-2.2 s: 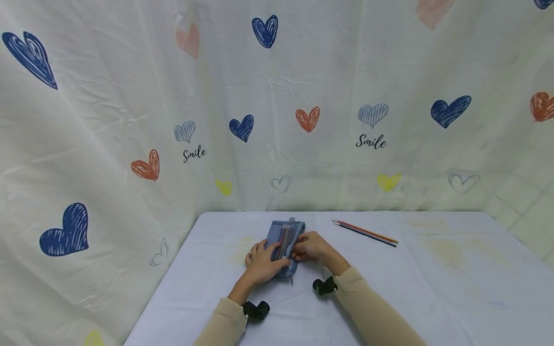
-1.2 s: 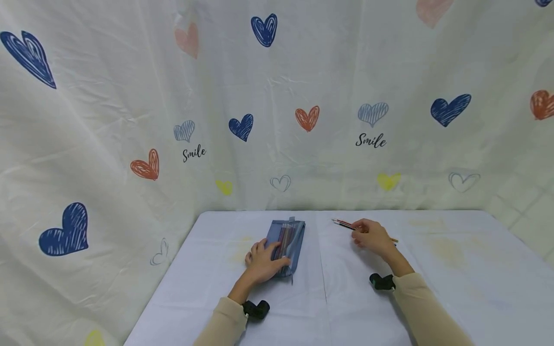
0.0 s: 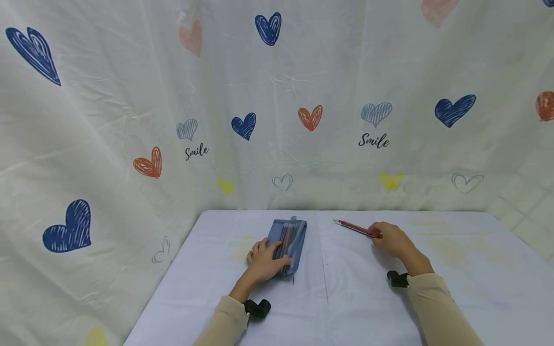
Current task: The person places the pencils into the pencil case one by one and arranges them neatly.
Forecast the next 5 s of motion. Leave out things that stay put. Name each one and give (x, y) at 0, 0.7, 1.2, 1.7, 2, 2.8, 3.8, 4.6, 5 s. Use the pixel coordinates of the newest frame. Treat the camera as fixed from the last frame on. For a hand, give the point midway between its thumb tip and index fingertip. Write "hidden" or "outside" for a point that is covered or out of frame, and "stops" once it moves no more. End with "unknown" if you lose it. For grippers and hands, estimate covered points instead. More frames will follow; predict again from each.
dark blue pencil: (367, 235) (365, 237) (362, 240) (361, 241) (361, 241) (353, 237) (336, 242) (320, 252) (311, 254)
right hand: (380, 239) (384, 244) (380, 248) (378, 251) (375, 250) (363, 243) (347, 246) (331, 255) (320, 254)

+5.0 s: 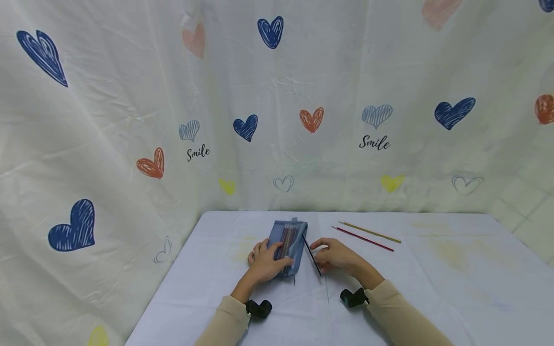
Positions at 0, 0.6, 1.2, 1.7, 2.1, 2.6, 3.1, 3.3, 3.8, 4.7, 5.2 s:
dark blue pencil: (312, 255) (301, 253) (297, 252) (294, 251) hidden hidden hidden hidden hidden hidden hidden
right hand: (320, 255) (309, 249) (303, 249) (303, 252) (306, 251) (323, 239) (357, 232) (366, 231) (376, 235) (376, 248) (372, 245)

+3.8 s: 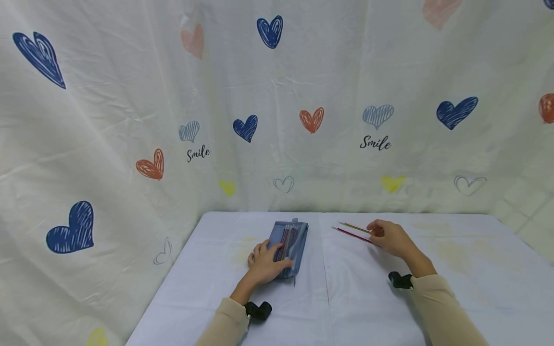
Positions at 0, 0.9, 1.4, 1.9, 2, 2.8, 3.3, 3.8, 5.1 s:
red pencil: (364, 239) (363, 244) (362, 243) (357, 239) (356, 239) (350, 239) (343, 240) (334, 245) (312, 256)
right hand: (377, 236) (377, 249) (373, 246) (365, 241) (364, 241) (357, 240) (351, 241) (341, 245) (319, 252)

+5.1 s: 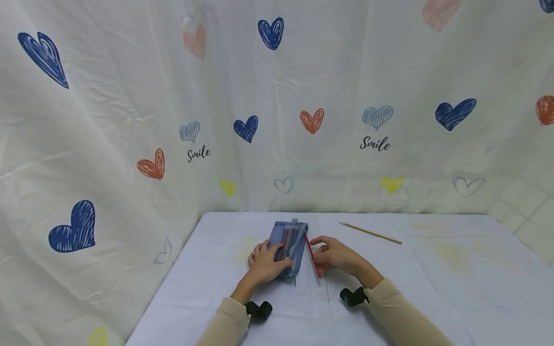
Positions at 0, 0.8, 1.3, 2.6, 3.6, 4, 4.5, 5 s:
red pencil: (313, 256) (301, 254) (297, 254) hidden hidden hidden hidden hidden
yellow pencil: (371, 233) (371, 233) (371, 233) (371, 233) (371, 233) (371, 232) (367, 240) (365, 243)
right hand: (319, 252) (308, 249) (306, 248) (331, 235) (376, 226) (380, 236) (376, 242) (373, 244)

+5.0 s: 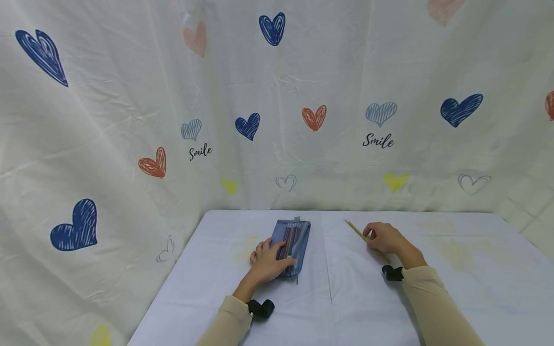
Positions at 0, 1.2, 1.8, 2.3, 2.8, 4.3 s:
yellow pencil: (368, 241) (357, 243) (341, 247) (329, 249) (320, 254) (300, 253)
right hand: (376, 242) (363, 239) (347, 243) (335, 245) (325, 249) (309, 245)

